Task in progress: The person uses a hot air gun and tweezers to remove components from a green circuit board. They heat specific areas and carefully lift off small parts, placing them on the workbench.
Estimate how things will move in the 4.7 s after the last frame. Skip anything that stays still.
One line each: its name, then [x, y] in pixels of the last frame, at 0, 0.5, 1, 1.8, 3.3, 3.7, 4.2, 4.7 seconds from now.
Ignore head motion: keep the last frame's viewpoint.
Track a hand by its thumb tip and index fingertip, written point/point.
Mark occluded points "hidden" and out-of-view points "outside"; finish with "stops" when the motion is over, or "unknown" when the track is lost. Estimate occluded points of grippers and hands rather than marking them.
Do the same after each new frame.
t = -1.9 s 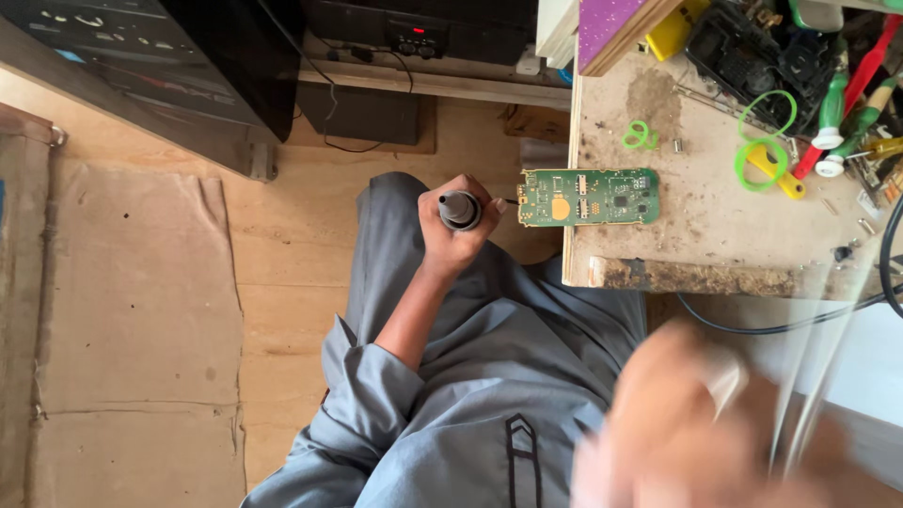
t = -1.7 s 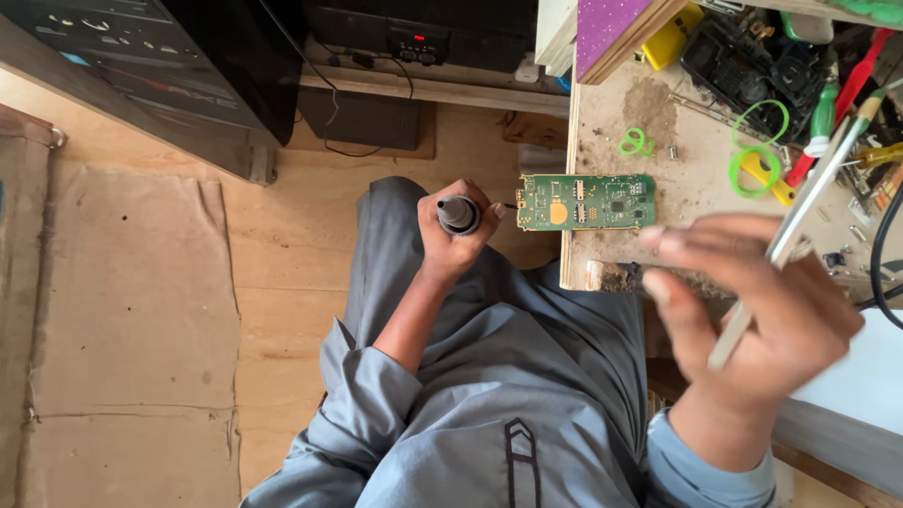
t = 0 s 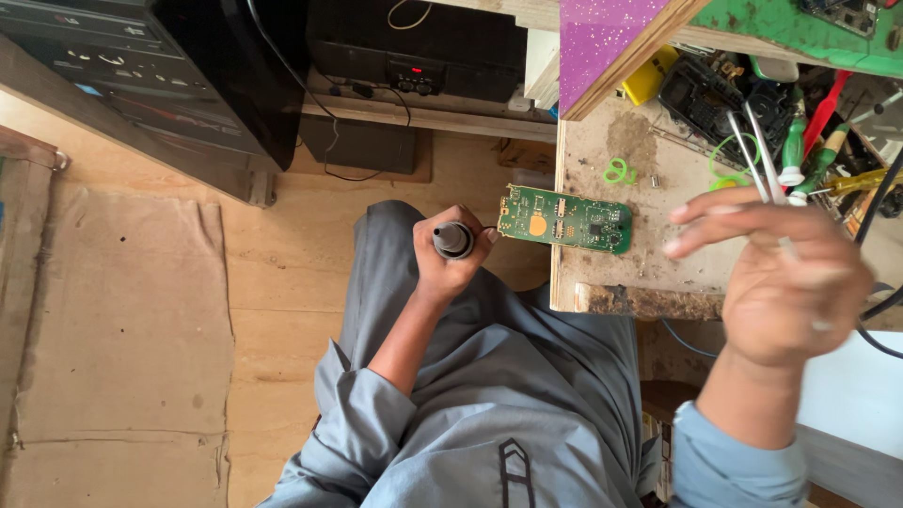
hot air gun: [453, 240] [459, 242] [462, 243] [464, 243] [474, 248] stops
metal tweezers: [769, 190] [768, 214] [779, 220] [759, 228] [717, 181] [686, 132] [677, 157] [661, 161]
left hand: [493, 232]/[475, 238] [495, 234]/[478, 242] [496, 235]/[479, 243] [493, 240]/[481, 242] [501, 249]/[483, 245] stops
right hand: [820, 265]/[718, 220] [727, 212]/[720, 215] [743, 214]/[732, 220] [725, 224]/[707, 224] [669, 200]/[680, 181] [681, 147]/[651, 172] [672, 172]/[644, 188] [646, 177]/[627, 182]

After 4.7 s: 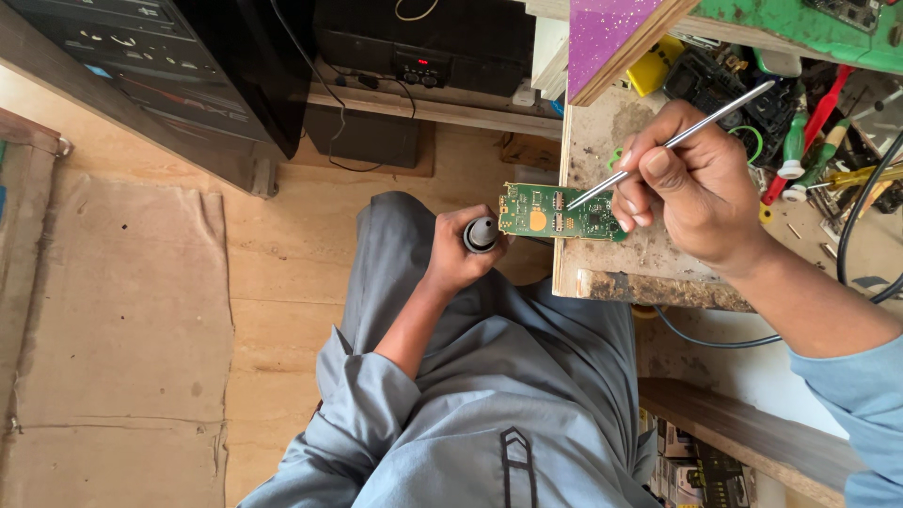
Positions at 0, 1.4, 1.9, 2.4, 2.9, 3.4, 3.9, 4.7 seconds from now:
hot air gun: [480, 234] [504, 230] stops
left hand: [508, 238]/[495, 233] [518, 243]/[524, 211] [518, 244]/[516, 224] stops
right hand: [656, 160]/[637, 167] [647, 163]/[644, 170] [643, 163]/[636, 164] [640, 163]/[634, 164] [638, 162]/[634, 164] [639, 161]/[633, 162] [639, 161]/[635, 163] [645, 153]/[641, 158]

